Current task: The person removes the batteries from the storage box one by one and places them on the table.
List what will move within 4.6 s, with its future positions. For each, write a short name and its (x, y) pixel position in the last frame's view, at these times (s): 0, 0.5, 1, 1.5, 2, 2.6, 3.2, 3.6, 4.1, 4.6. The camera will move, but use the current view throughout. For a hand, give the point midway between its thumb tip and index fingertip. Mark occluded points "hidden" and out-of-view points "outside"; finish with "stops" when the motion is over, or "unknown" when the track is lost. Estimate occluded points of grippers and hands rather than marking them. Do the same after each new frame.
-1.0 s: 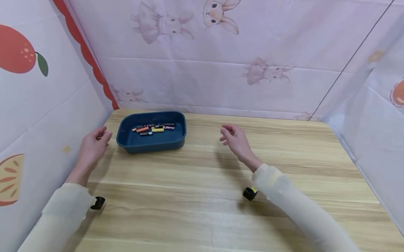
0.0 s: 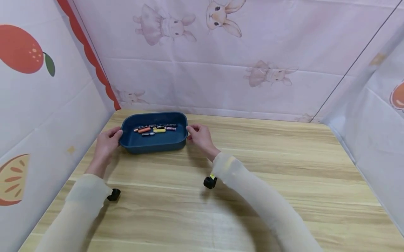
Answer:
dark blue storage box: (153, 132) (154, 132) (158, 135) (169, 139) (184, 144) (202, 150) (218, 159) (228, 166) (232, 170) (233, 171)
black battery with silver tip: (148, 134) (147, 134) (152, 137) (162, 140) (176, 145) (191, 151) (205, 159) (214, 166) (218, 169) (218, 169)
orange battery: (144, 130) (144, 130) (148, 133) (158, 136) (172, 140) (187, 146) (201, 153) (209, 159) (213, 162) (213, 162)
yellow battery: (160, 131) (159, 131) (163, 134) (174, 137) (188, 142) (203, 148) (218, 156) (227, 163) (231, 166) (231, 166)
left hand: (119, 128) (119, 129) (122, 131) (133, 134) (148, 139) (164, 145) (180, 152) (188, 159) (192, 163) (192, 163)
right hand: (184, 127) (183, 128) (187, 130) (198, 135) (214, 142) (232, 149) (250, 158) (261, 165) (267, 170) (267, 169)

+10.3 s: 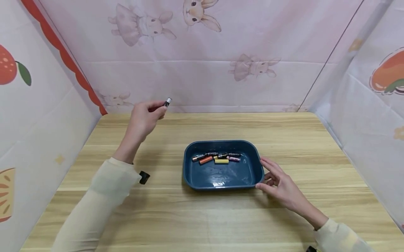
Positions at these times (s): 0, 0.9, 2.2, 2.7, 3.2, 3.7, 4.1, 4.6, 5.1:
black battery with silver tip: (167, 103) (172, 110) (184, 128) stops
left hand: (164, 106) (170, 113) (182, 130) (182, 131) (182, 131) (183, 131) (183, 130) (186, 119) (205, 145)

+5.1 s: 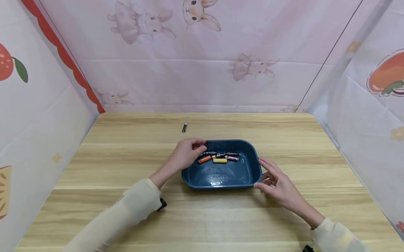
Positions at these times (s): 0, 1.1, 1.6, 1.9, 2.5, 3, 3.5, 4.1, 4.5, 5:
orange battery: (205, 159) (206, 158) (207, 159) (207, 150) (169, 98) (169, 112) (172, 123) (177, 125) stops
left hand: (203, 145) (203, 159) (204, 160) (205, 151) (167, 101) (167, 114) (171, 125) (176, 128) stops

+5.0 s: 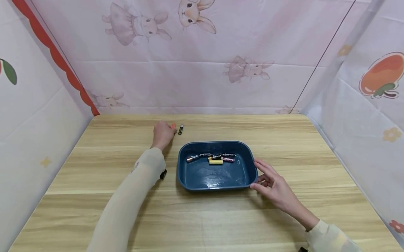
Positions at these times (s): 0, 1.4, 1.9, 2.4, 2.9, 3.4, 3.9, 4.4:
left hand: (172, 133) (177, 112) (184, 118) (200, 139) (212, 156) (212, 160) stops

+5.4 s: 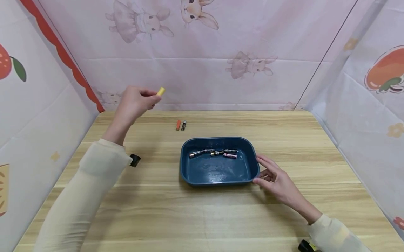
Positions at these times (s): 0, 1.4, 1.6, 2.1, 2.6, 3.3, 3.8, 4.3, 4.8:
yellow battery: (160, 93) (170, 123) stops
left hand: (158, 98) (168, 127) (169, 128) (170, 129) (171, 129) (174, 112) (199, 128) (203, 146) (210, 149)

